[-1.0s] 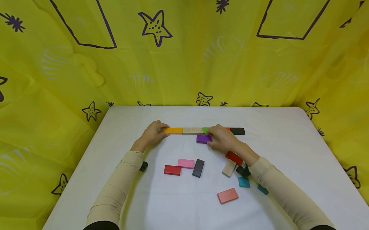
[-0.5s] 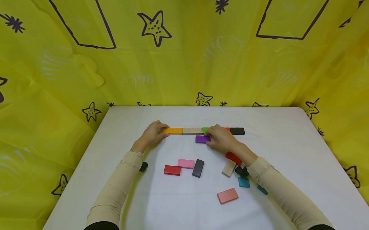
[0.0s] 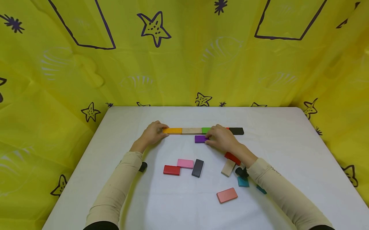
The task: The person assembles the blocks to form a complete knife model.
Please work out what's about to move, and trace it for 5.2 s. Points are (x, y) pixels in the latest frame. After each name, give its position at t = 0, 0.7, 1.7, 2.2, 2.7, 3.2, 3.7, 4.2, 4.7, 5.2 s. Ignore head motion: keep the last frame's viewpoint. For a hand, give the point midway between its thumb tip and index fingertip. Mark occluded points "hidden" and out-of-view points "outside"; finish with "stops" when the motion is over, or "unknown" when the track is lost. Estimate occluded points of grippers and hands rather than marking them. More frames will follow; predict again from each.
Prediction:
red block: (232, 158) (232, 158) (232, 158) (232, 158) (232, 158) (232, 158) (234, 158) (234, 156) (230, 154) (224, 149)
right hand: (208, 141) (207, 139) (212, 140) (220, 147) (228, 155) (237, 161) (240, 162) (240, 161) (237, 156) (231, 151)

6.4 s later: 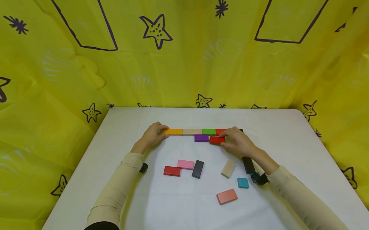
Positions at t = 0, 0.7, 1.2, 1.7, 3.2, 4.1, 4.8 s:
right hand: (224, 141) (223, 141) (223, 142) (223, 142) (216, 146) (202, 165) (204, 168)

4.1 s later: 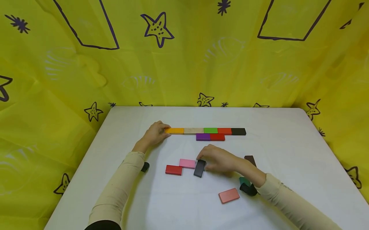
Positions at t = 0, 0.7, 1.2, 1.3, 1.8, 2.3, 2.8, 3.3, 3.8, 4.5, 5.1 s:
dark gray block: (199, 168) (199, 170) (204, 167) (206, 165) (211, 155) (208, 150) (205, 148) (204, 147) (204, 146) (203, 144) (203, 144)
right hand: (204, 165) (206, 168) (211, 166) (212, 164) (218, 156) (215, 150) (212, 148) (211, 147) stops

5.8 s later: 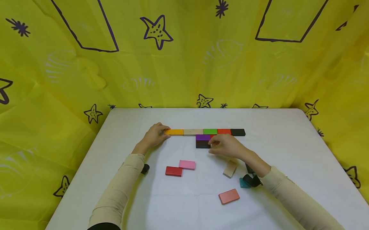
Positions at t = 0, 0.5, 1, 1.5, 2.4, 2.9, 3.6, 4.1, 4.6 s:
natural wood block: (230, 169) (230, 169) (230, 169) (230, 169) (227, 165) (224, 156) (220, 149) (218, 147) (218, 146)
right hand: (212, 150) (220, 159) (229, 164) (235, 167) (236, 166) (232, 157) (228, 151) stops

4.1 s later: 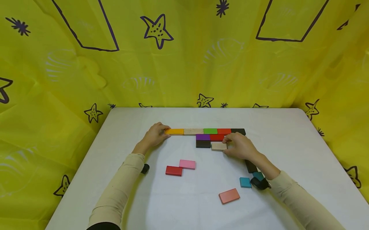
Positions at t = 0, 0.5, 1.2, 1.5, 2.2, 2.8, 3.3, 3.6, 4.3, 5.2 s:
pink block: (187, 164) (187, 164) (187, 164) (187, 164) (187, 164) (187, 164) (187, 164) (187, 164) (189, 165) (202, 156)
right hand: (226, 149) (226, 149) (226, 147) (225, 146) (221, 147) (204, 158) (196, 165) (196, 167) (198, 166) (211, 158)

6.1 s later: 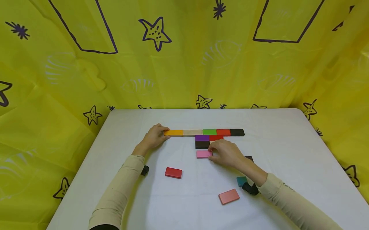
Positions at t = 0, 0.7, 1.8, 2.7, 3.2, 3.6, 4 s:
right hand: (212, 156) (210, 154) (216, 159) (229, 187) (235, 196) stops

